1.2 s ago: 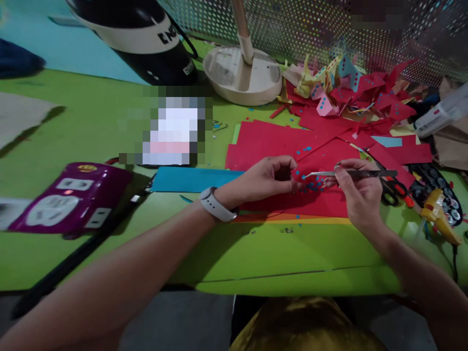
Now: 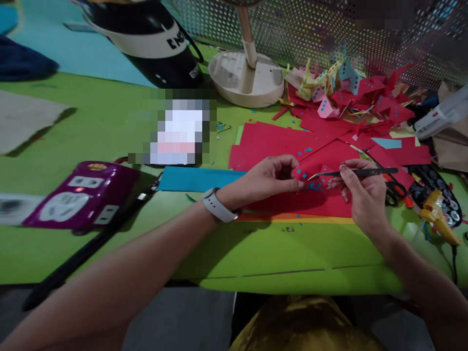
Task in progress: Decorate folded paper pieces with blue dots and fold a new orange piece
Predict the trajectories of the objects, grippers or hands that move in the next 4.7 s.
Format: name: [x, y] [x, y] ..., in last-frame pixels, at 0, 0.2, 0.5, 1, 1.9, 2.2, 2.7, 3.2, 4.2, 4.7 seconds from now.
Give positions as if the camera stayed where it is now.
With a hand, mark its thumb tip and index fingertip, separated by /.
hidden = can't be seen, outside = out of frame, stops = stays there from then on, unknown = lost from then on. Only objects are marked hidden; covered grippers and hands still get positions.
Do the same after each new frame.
red folded paper piece with blue dots: [300, 175] [301, 177] [301, 177] [302, 179] [304, 181] stops
metal tweezers: [354, 173] [354, 173] [353, 173] [355, 173] [354, 175] [354, 174] [356, 175] [359, 175] [360, 176] [364, 175]
left hand: [307, 189]/[297, 176] [308, 189]/[299, 177] [309, 188]/[300, 178] [309, 192]/[300, 179] [308, 193]/[301, 182] [308, 194]/[301, 184] [310, 194]/[304, 186] [310, 193]/[304, 186] [313, 199]/[305, 192] [310, 193]/[305, 191]
right hand: [341, 167]/[345, 166] [341, 166]/[345, 166] [341, 166]/[344, 167] [342, 167]/[346, 166] [341, 169]/[345, 167] [339, 170]/[344, 167] [338, 170]/[343, 168] [338, 171]/[344, 169] stops

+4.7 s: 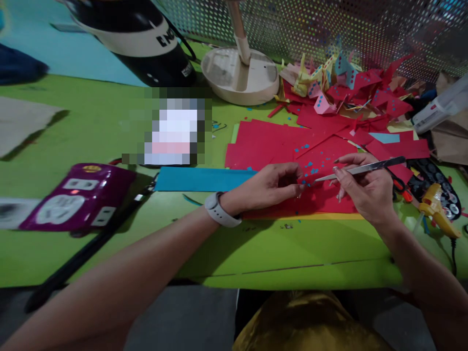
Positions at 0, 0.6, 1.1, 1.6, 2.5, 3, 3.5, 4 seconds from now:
red folded paper piece with blue dots: [303, 179] [303, 179] [302, 176] [301, 177] [282, 150] [304, 158] [307, 162] [306, 158]
metal tweezers: [361, 170] [360, 169] [372, 163] [381, 156] [372, 163] [360, 175] [357, 178] [358, 184]
left hand: [307, 189]/[302, 188] [306, 188]/[301, 185] [307, 185]/[297, 182] [309, 181]/[294, 179] [288, 136]/[283, 152] [310, 164]/[308, 165] stops
right hand: [333, 169]/[338, 164] [336, 166]/[341, 163] [355, 156]/[360, 153] [369, 151]/[366, 144] [349, 157]/[356, 145] [338, 165]/[344, 154] [336, 168]/[341, 156] [352, 182]/[347, 161]

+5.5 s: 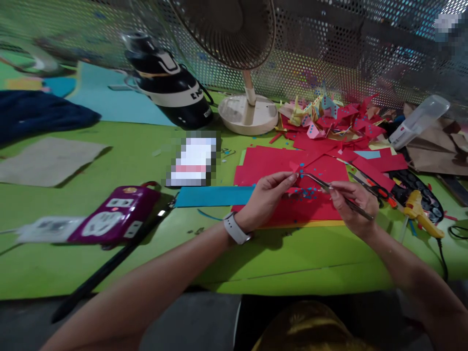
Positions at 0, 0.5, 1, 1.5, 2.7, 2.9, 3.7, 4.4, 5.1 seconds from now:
metal tweezers: [340, 196] [385, 163] [388, 211] [438, 231] hidden hidden [359, 213] stops
yellow hot glue gun: [418, 212] [418, 212] [418, 212] [418, 212] hidden hidden [335, 195] stops
right hand: [327, 193]/[326, 186] [400, 149]/[375, 156] [374, 204]/[374, 200] [421, 214]/[414, 205] unknown

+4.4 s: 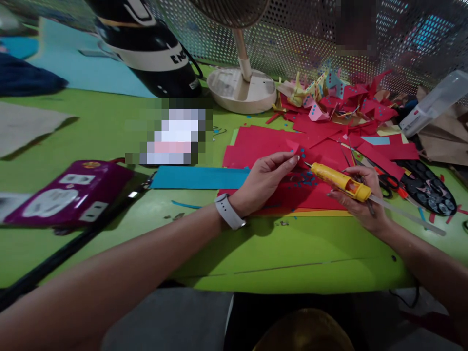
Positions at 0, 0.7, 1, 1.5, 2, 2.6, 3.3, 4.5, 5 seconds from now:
red folded paper piece with blue dots: [298, 152] [299, 153] [299, 152] [299, 152] [299, 153] [300, 153] [299, 153] [287, 143] [285, 143]
metal tweezers: [369, 205] [369, 205] [369, 204] [368, 204] [369, 204] [369, 206] [415, 149] [412, 173] [353, 179]
yellow hot glue gun: [341, 181] [342, 180] [342, 180] [341, 180] [341, 180] [340, 181] [365, 177] hidden [413, 197]
left hand: [302, 158]/[303, 159] [302, 158]/[304, 161] [302, 158]/[304, 160] [302, 158]/[304, 160] [303, 159]/[303, 160] [303, 159]/[303, 160] [306, 160]/[305, 162] [290, 147]/[288, 148] [290, 147]/[288, 150]
right hand: [331, 192]/[345, 173] [332, 191]/[344, 173] [332, 191]/[344, 173] [332, 191]/[344, 173] [331, 192]/[344, 173] [331, 193]/[342, 174] [360, 187]/[381, 159] [407, 156]/[377, 159] [330, 187]/[326, 193]

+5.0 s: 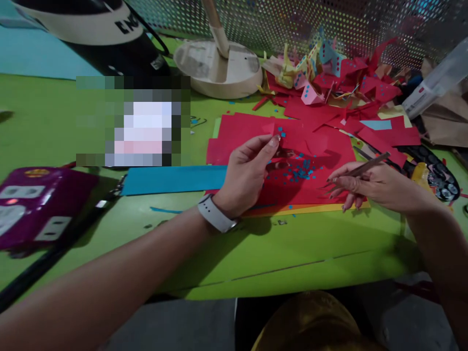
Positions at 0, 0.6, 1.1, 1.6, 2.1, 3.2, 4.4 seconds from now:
red folded paper piece with blue dots: [277, 133] [277, 134] [279, 133] [281, 134] [281, 134] [280, 134] [296, 147]
metal tweezers: [356, 172] [354, 163] [338, 166] [339, 165] [339, 166] [339, 168] [357, 165]
left hand: [283, 138]/[281, 141] [282, 137]/[280, 141] [285, 137]/[283, 140] [285, 138]/[285, 141] [287, 138]/[286, 141] [286, 139]/[286, 142] [301, 156]/[300, 156]
right hand: [331, 183]/[327, 188] [329, 163]/[331, 162] [318, 163]/[323, 164] [317, 164]/[322, 163] [315, 164]/[320, 163] [316, 163]/[322, 162] [338, 155]/[346, 153]

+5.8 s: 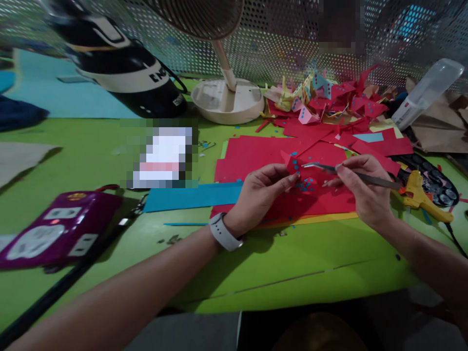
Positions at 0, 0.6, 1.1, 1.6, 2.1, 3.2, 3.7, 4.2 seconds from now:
red folded paper piece with blue dots: [292, 163] [297, 170] [290, 174] [281, 166] [279, 165] [282, 167] [277, 163] [279, 166]
metal tweezers: [351, 175] [342, 175] [340, 185] [374, 160] [374, 196] [374, 196] hidden hidden
yellow hot glue gun: [420, 195] [420, 195] [420, 195] [420, 195] [420, 195] [447, 176] [354, 182] hidden
left hand: [301, 178]/[293, 177] [304, 184]/[297, 177] [317, 201]/[314, 191] [309, 186]/[305, 183] [309, 184]/[304, 181] [310, 184]/[306, 181] [308, 180]/[305, 182] [310, 184]/[308, 186]
right hand: [338, 164]/[342, 166] [322, 176]/[318, 168] [316, 179]/[310, 174] [352, 168]/[344, 159] [389, 192]/[368, 183] [437, 190]/[437, 183] [337, 187]/[334, 187] unknown

